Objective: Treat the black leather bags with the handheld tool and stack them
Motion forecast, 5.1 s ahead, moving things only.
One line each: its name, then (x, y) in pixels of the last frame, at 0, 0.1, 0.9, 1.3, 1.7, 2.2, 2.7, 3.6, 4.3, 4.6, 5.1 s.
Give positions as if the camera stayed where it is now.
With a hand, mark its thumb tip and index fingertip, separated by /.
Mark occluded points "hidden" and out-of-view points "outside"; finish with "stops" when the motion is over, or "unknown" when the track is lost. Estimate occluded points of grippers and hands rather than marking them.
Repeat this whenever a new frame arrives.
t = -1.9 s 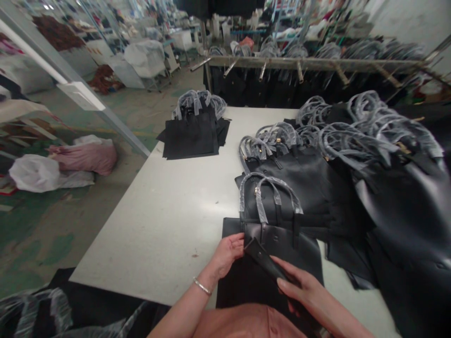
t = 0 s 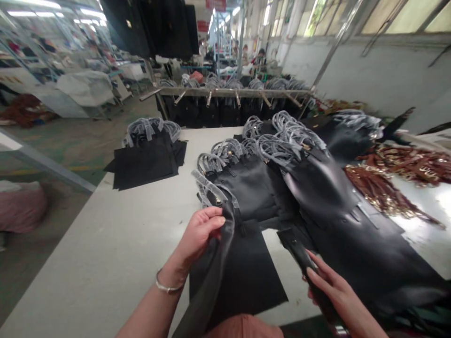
black handheld tool: (312, 278) (320, 288) (342, 305) (333, 314) (322, 295) (304, 290) (291, 290) (276, 280) (266, 277) (253, 270) (251, 267)
black leather bag with gold clasp: (210, 272) (232, 287) (242, 281) (240, 281) (240, 281) (240, 281) (240, 281) (242, 281) (240, 281) (240, 281) (239, 276)
left hand: (227, 221)/(225, 222) (252, 225)/(249, 226) (287, 262)/(288, 254) (285, 278)/(291, 264) (286, 278)/(288, 262) (265, 274)/(270, 262) (255, 264)/(252, 238) (251, 260)/(248, 230) (245, 273)/(250, 272) (247, 275)/(251, 277) (233, 268)/(238, 272)
right hand: (305, 265)/(304, 251) (319, 282)/(310, 260) (338, 291)/(329, 273) (320, 282)/(315, 272) (307, 263)/(302, 257) (293, 268)/(289, 258) (278, 265)/(276, 255) (267, 260)/(265, 251) (249, 254)/(247, 246) (238, 254)/(237, 244) (236, 251)/(235, 242)

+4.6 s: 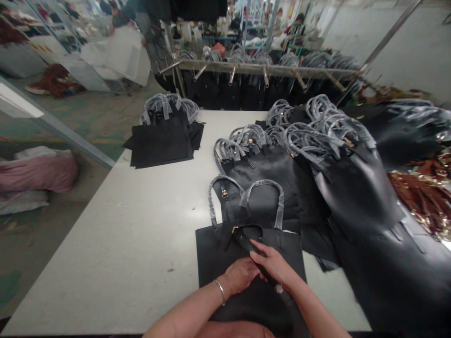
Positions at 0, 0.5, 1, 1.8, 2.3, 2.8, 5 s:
black handheld tool: (268, 274) (266, 270) (275, 289) (299, 298) (301, 322) outside (315, 287)
black leather bag with gold clasp: (250, 279) (250, 276) (251, 273) (254, 289) (253, 287) (251, 274) (251, 263)
left hand: (259, 275)/(262, 277) (245, 267)/(250, 271) (240, 228)/(240, 232) (260, 259)/(263, 260) (265, 273)/(264, 266) (247, 249)/(246, 237) (224, 224)/(226, 214)
right hand: (253, 254)/(251, 242) (251, 251)/(249, 240) (262, 271)/(257, 254) (293, 275)/(286, 261) (288, 295)/(280, 274) (375, 335)/(367, 311) (288, 284)/(284, 265)

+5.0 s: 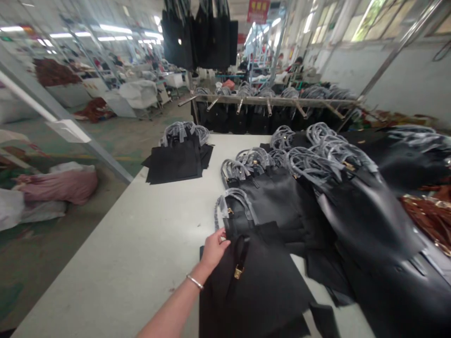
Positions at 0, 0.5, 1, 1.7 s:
black handheld tool: (324, 321) (304, 311) (295, 306) (277, 291)
black leather bag with gold clasp: (254, 286) (169, 256) (168, 244) (168, 244)
left hand: (228, 241)/(230, 231) (209, 227)/(210, 218) (260, 287)/(260, 269) (263, 295)/(265, 282)
right hand: (293, 314)/(290, 293) (303, 315)/(303, 297) (279, 277)/(279, 269) (256, 263)/(256, 256)

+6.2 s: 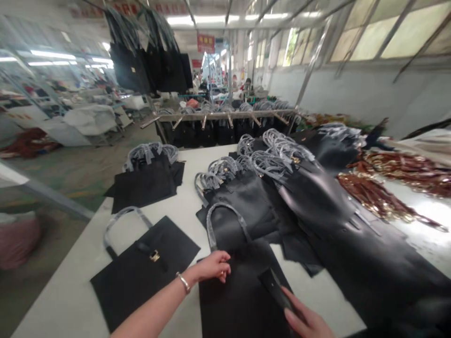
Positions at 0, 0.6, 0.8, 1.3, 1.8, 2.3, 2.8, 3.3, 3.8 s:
black handheld tool: (282, 302) (278, 308) (277, 315) (280, 314) (278, 321) (280, 303) (265, 313) (283, 302) (299, 292)
black leather bag with gold clasp: (243, 293) (245, 309) (245, 308) (248, 307) (247, 304) (247, 305) (250, 304) (218, 283) (209, 295)
left hand: (233, 265)/(232, 263) (237, 276)/(240, 270) (238, 277)/(241, 270) (234, 279)/(237, 281) (241, 289)/(241, 281) (225, 279)/(225, 269) (218, 269)/(214, 258) (199, 252)/(203, 244) (235, 254)/(237, 252)
right hand: (284, 307)/(279, 287) (261, 283)/(258, 270) (263, 286)/(259, 273) (264, 288)/(261, 274) (262, 295)/(258, 282) (264, 279)/(264, 267) (251, 294)/(250, 278) unknown

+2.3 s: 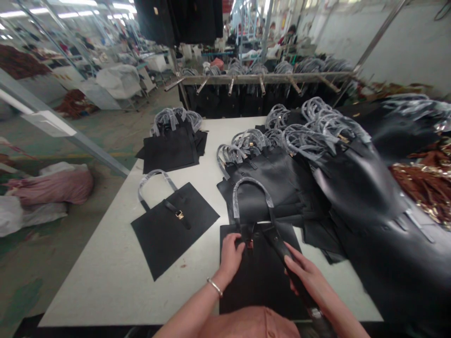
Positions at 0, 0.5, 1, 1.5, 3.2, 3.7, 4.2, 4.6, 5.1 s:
black handheld tool: (297, 277) (280, 281) (299, 277) (318, 273) (271, 259) (261, 254) (252, 257) (250, 259) (252, 262)
black leather bag with gold clasp: (261, 269) (263, 269) (238, 248) (228, 255) (238, 260) (237, 259) (240, 256) (240, 256) (244, 255)
left hand: (241, 244)/(242, 237) (235, 235)/(232, 226) (222, 218)/(225, 212) (255, 226)/(257, 225) (258, 260)/(261, 248) (260, 261)/(263, 251) (263, 262)/(265, 250) (263, 262)/(264, 249) (238, 264)/(243, 256)
right hand: (284, 254)/(283, 243) (269, 263)/(267, 249) unknown

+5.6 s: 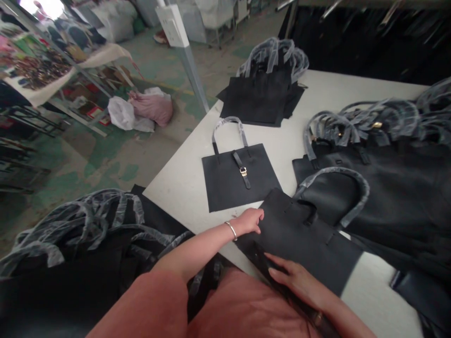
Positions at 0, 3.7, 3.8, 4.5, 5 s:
black handheld tool: (288, 289) outside outside outside outside
black leather bag with gold clasp: (300, 244) (247, 175) stops
stack of black leather bags: (366, 192) (331, 240) (352, 242) (360, 255) (360, 255)
left hand: (261, 235)/(263, 223) (288, 262)/(295, 263) (317, 267)/(328, 258) (340, 268)/(358, 249) (339, 283)/(355, 262)
right hand: (269, 268)/(262, 254) outside outside outside/(391, 322) outside

